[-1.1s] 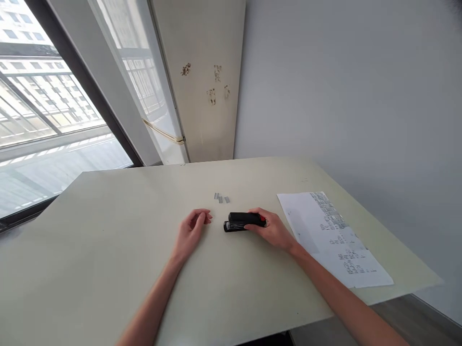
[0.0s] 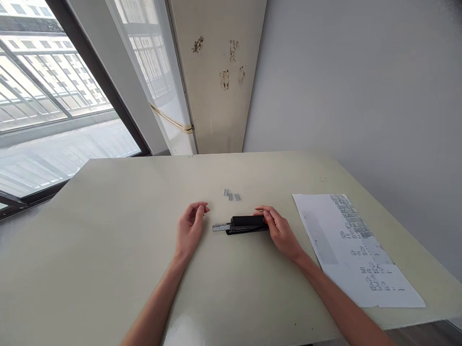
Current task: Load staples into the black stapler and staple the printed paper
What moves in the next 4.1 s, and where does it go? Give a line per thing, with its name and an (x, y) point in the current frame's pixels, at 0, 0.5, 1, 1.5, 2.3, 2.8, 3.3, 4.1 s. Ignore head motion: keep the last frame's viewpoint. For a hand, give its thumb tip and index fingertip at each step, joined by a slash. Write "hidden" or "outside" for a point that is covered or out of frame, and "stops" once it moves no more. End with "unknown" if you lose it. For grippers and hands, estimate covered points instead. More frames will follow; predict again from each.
black stapler: (248, 225) (249, 225) (229, 246) (229, 232) (196, 199) (197, 194) stops
strip of staples: hidden hidden hidden hidden (185, 230) (210, 228) (259, 209) (321, 186)
left hand: (203, 207)/(207, 207) (200, 204)/(212, 207) (196, 210)/(205, 209) (199, 231)/(205, 215) (167, 215)/(182, 212) (188, 218)/(209, 215) (207, 218)/(216, 218) (208, 219)/(216, 221)
right hand: (265, 212)/(256, 212) (248, 228)/(250, 223) (232, 236)/(227, 247) (229, 235)/(235, 225) (196, 202)/(199, 194) (209, 230)/(209, 230) (313, 185)/(312, 185) (347, 226)/(345, 210)

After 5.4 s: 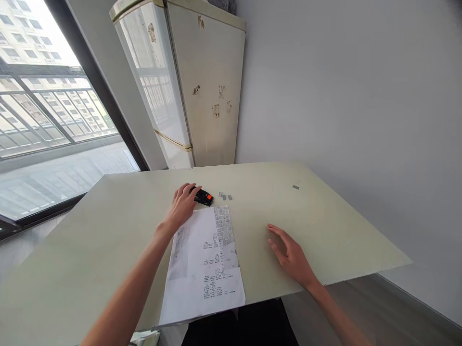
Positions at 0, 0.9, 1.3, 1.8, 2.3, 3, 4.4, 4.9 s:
black stapler: (201, 197) (266, 231) (266, 233) (269, 232) stops
strip of staples: (230, 197) (230, 197) (230, 197) (230, 197) (230, 197) hidden (242, 226) (243, 228)
left hand: (202, 202)/(205, 191) (262, 235)/(260, 229) (265, 238)/(261, 226) (251, 236)/(249, 233) (227, 203)/(227, 200) (237, 200)/(239, 199) (243, 223)/(243, 227) (243, 224)/(243, 223)
right hand: (272, 242)/(268, 228) (276, 209)/(270, 210) (278, 213)/(270, 216) (269, 229)/(265, 222) (268, 230)/(269, 226) stops

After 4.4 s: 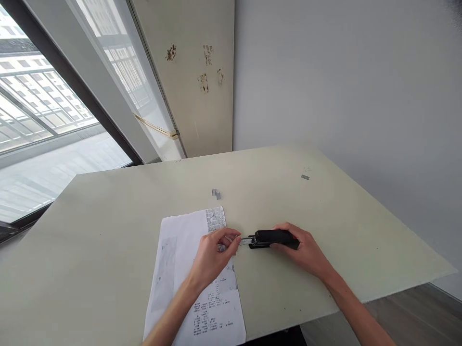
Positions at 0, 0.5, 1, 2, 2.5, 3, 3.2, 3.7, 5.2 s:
black stapler: (274, 239) (274, 238) (274, 238) (273, 238) (274, 240) (273, 241) (273, 243) (270, 246) (267, 253)
printed paper sheets: (194, 274) (194, 274) (194, 274) (194, 274) (194, 274) (194, 274) (197, 278) (197, 291) (230, 281)
left hand: (240, 238)/(241, 240) (240, 239)/(241, 234) (238, 238)/(240, 242) (239, 245)/(240, 237) (257, 248)/(257, 233) (249, 242)/(247, 231) (210, 218)/(207, 211) (212, 221)/(203, 222) (257, 314)/(258, 273)
right hand: (272, 242)/(272, 235) (272, 242)/(272, 235) (272, 242)/(272, 234) (272, 242)/(272, 235) (272, 243)/(272, 238) (272, 245)/(271, 238) (272, 247)/(271, 239) (269, 251)/(268, 242) (246, 221)/(247, 213)

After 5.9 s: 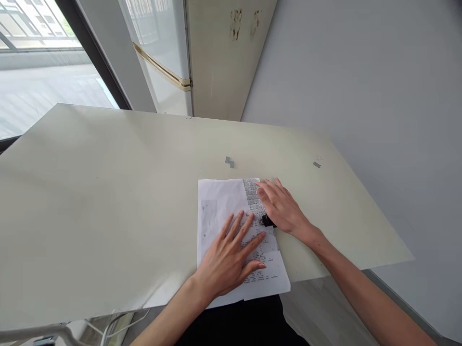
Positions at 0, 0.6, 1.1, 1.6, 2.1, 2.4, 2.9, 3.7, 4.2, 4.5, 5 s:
black stapler: (273, 221) (273, 221) (272, 222) (285, 219) (276, 222) (289, 220) (335, 227) (292, 197) (239, 185) stops
printed paper sheets: (238, 238) (238, 238) (238, 238) (238, 239) (222, 239) (221, 239) (275, 232) (323, 217) stops
left hand: (265, 266)/(266, 234) (265, 267)/(266, 234) (266, 267)/(267, 234) (265, 266)/(266, 232) (246, 265)/(255, 235) (214, 253)/(223, 223) (258, 246)/(266, 217) (256, 182)/(259, 181) (209, 167)/(213, 170) (210, 169)/(215, 170) (204, 164)/(210, 167)
right hand: (258, 190)/(256, 184) (255, 193)/(254, 185) (254, 195)/(253, 187) (253, 197)/(248, 184) (273, 228)/(263, 211) (296, 226)/(290, 215) (344, 231)/(345, 224) (301, 202)/(298, 192) (243, 184)/(237, 176) (259, 170)/(248, 171) (254, 174)/(245, 174)

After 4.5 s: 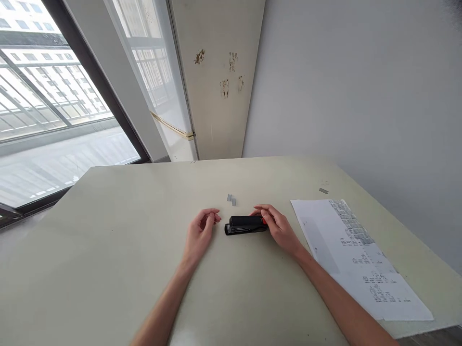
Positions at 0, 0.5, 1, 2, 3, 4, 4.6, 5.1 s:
black stapler: (246, 225) (246, 226) (233, 231) (230, 224) (203, 198) stops
printed paper sheets: (351, 256) (351, 256) (351, 256) (351, 256) (351, 256) (351, 256) (307, 264) (218, 275)
strip of staples: hidden hidden hidden hidden (204, 226) (313, 191) stops
left hand: (214, 214)/(220, 214) (208, 210)/(215, 211) (189, 209)/(198, 206) (204, 222)/(212, 212) (184, 212)/(199, 205) (208, 211)/(213, 210) (225, 221)/(226, 220) (219, 276)/(223, 248)
right hand: (263, 210)/(253, 210) (259, 214)/(251, 214) (232, 228)/(232, 228) (226, 226)/(230, 218) (198, 226)/(202, 222) (322, 201)/(322, 196) (321, 268)/(316, 245) (302, 260)/(294, 247)

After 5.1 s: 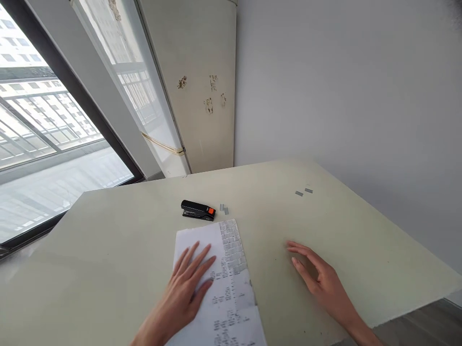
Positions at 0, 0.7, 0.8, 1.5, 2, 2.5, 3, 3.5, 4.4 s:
black stapler: (198, 210) (201, 207) (212, 211) (278, 253) (279, 254) (277, 255) stops
strip of staples: (226, 210) (226, 210) (226, 210) (226, 210) (226, 210) (226, 210) hidden hidden (214, 212)
left hand: (216, 284)/(218, 257) (207, 214)/(204, 206) (220, 220)/(216, 209) (242, 268)/(239, 237) (218, 262)/(218, 237) (222, 241)/(224, 230) (228, 208)/(224, 209) (231, 212)/(230, 211) (218, 213)/(218, 208)
right hand: (294, 259)/(286, 247) (291, 261)/(283, 257) (293, 261)/(284, 253) (293, 256)/(283, 245) (298, 239)/(290, 240) (297, 241)/(288, 242) (296, 241)/(286, 244) stops

